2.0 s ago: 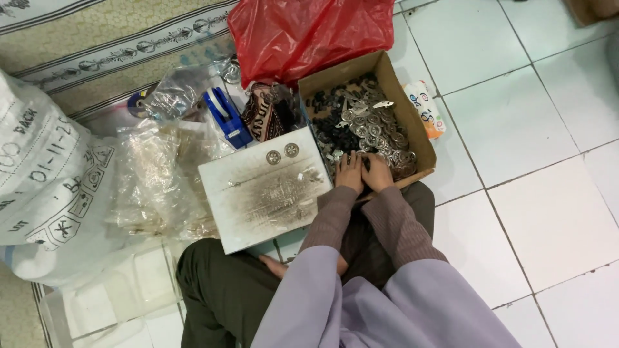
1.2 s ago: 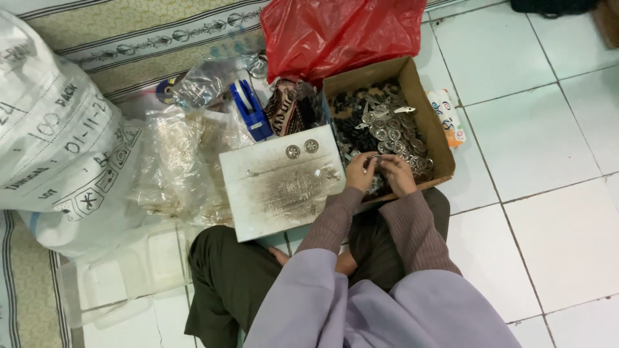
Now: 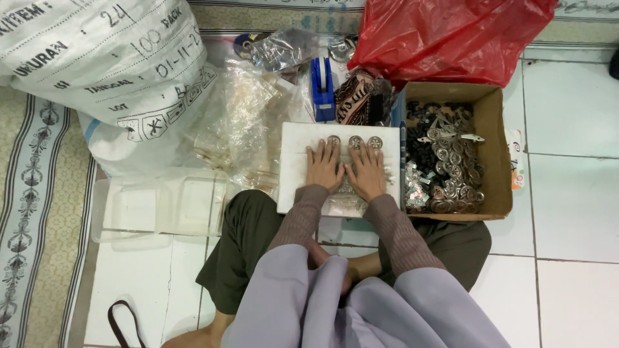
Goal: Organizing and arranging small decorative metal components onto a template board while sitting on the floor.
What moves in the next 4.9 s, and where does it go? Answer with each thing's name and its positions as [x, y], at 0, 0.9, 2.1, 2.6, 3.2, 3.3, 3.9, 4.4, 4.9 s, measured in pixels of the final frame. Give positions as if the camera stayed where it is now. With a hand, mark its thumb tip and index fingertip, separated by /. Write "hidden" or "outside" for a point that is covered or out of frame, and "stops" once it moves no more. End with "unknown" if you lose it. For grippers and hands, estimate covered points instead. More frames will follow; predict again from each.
round silver metal ornament: hidden hidden hidden [450, 174] [422, 171] [399, 166] [375, 160] stops
left hand: [343, 163]/[339, 143] [342, 162]/[339, 147] [429, 193]/[441, 173] [442, 178]/[442, 167] [418, 177]/[417, 168] [397, 174]/[396, 164] [373, 177]/[373, 160] [372, 176]/[371, 163] [382, 166]/[379, 151]
right hand: [345, 164]/[349, 146] [346, 163]/[354, 143] [443, 181]/[456, 170] [457, 177]/[465, 171] [418, 183]/[425, 175] [403, 181]/[409, 173] [381, 164]/[386, 156] [379, 169]/[377, 162] [417, 164]/[418, 154]

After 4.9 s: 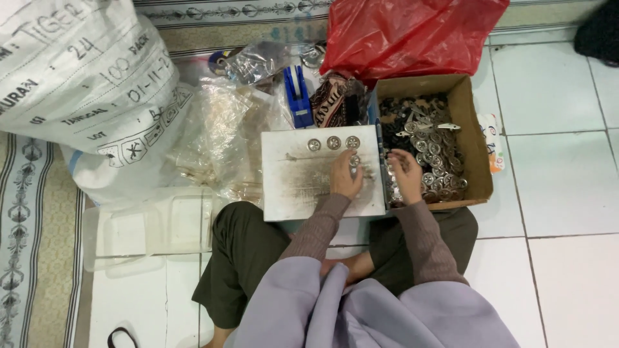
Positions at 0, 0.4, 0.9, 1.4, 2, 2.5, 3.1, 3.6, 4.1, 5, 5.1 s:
round silver metal ornament: hidden hidden hidden hidden hidden [427, 168] [354, 162] [337, 163] stops
left hand: [359, 165]/[355, 151] [422, 183]/[425, 166] [414, 194]/[416, 180] [421, 182]/[419, 163] [414, 164]/[413, 161] [419, 168]/[417, 164] [345, 167]/[350, 161] [336, 179]/[334, 168] [338, 179]/[337, 163] [427, 171]/[431, 154] [420, 178]/[428, 163]
right hand: [393, 159]/[393, 150] [428, 180]/[438, 173] [424, 185]/[435, 173] [430, 172]/[433, 170] [441, 169]/[445, 166] [430, 170]/[434, 160] [363, 166]/[359, 163] [351, 165]/[348, 159] [348, 167]/[349, 159] [433, 163]/[436, 160] [428, 177]/[431, 172]

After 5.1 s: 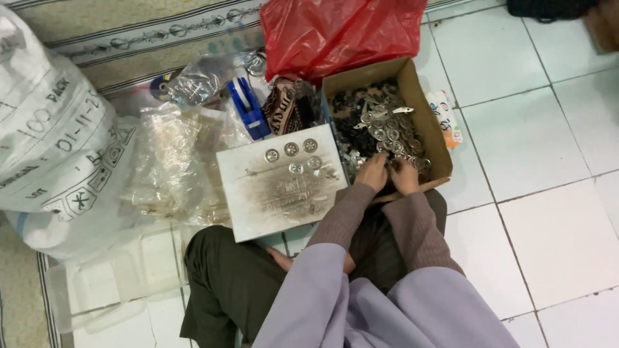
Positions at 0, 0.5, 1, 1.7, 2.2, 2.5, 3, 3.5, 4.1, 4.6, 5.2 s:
round silver metal ornament: hidden hidden [381, 164] [365, 155] [280, 174] [281, 176] [280, 172] [279, 174] [277, 172] stops
left hand: [383, 168]/[388, 153] [374, 178]/[378, 161] [375, 179]/[376, 169] [363, 156]/[362, 154] [280, 176]/[276, 173] [285, 181]/[277, 172] [285, 179]/[281, 174] [290, 183]/[285, 174] [292, 183]/[283, 168] [290, 182]/[283, 170] [299, 176]/[291, 164]
right hand: [391, 167]/[394, 161] [385, 175]/[386, 159] [385, 168]/[387, 160] [369, 159]/[371, 154] [298, 181]/[298, 166] [300, 181]/[298, 169] [299, 183]/[299, 168] [300, 179]/[301, 168] [299, 179]/[300, 168] [298, 181]/[299, 169] [335, 161]/[335, 152]

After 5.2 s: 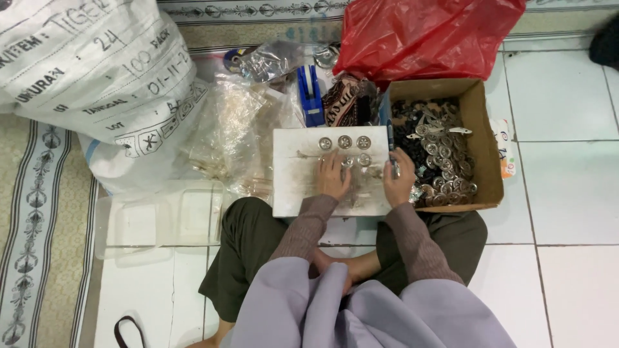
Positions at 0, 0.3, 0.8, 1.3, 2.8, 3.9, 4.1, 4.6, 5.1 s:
left hand: [349, 167]/[344, 154] [430, 169]/[430, 153] [422, 188]/[429, 169] [423, 188]/[425, 176] [356, 180]/[357, 167] [357, 188]/[357, 171] [357, 183]/[356, 169] [426, 168]/[425, 149] [423, 181]/[428, 161]
right hand: [388, 161]/[390, 152] [449, 158]/[462, 149] [430, 182]/[440, 169] [436, 183]/[442, 170] [368, 175]/[366, 173] [365, 182]/[361, 172] [377, 175]/[374, 166] [447, 160]/[458, 153] [432, 165]/[440, 153]

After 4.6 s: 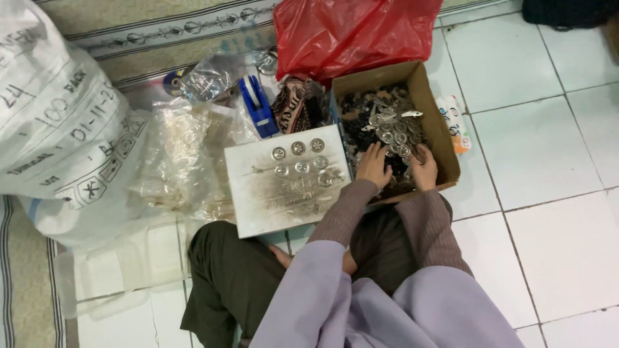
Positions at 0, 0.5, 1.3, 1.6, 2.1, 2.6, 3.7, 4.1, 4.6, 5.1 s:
round silver metal ornament: hidden hidden hidden hidden hidden hidden [394, 163] [395, 161] [351, 178] [316, 182]
left hand: [390, 165]/[386, 147] [391, 176]/[393, 156] [388, 170]/[389, 157] [386, 172]/[387, 161] [391, 175]/[394, 162] [391, 176]/[393, 165] [388, 177]/[387, 167] [396, 163]/[390, 163] [346, 182]/[344, 176] [312, 192]/[305, 179]
right hand: [409, 153]/[419, 144] [397, 159]/[403, 146] [393, 159]/[398, 146] [393, 170]/[392, 154] [401, 152]/[421, 150] [418, 159]/[428, 150] [397, 172]/[405, 158] [396, 169]/[393, 158] [352, 184]/[354, 179] [316, 186]/[318, 182]

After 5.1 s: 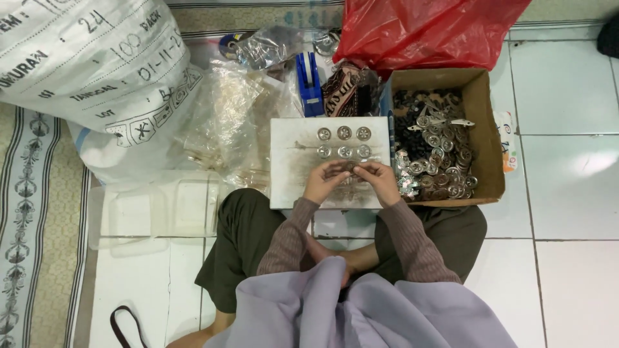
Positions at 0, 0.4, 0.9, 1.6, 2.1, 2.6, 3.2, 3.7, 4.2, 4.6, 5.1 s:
round silver metal ornament: hidden hidden hidden hidden hidden hidden [424, 162] [431, 164] [370, 169] [328, 175] [326, 177]
left hand: [350, 175]/[344, 161] [345, 182]/[343, 163] [347, 184]/[343, 167] [349, 187]/[347, 173] [388, 164]/[387, 149] [408, 180]/[417, 160] [413, 170]/[417, 161] [429, 167]/[427, 162] [364, 177]/[365, 173] [323, 178]/[325, 176] [331, 188]/[326, 174]
right hand: [354, 170]/[356, 166] [354, 176]/[350, 172] [360, 174]/[360, 168] [358, 174]/[359, 170] [438, 159]/[437, 152] [421, 180]/[423, 162] [423, 170]/[424, 166] [429, 167]/[430, 164] [378, 173]/[375, 170] [338, 176]/[334, 172] [343, 173]/[344, 166]

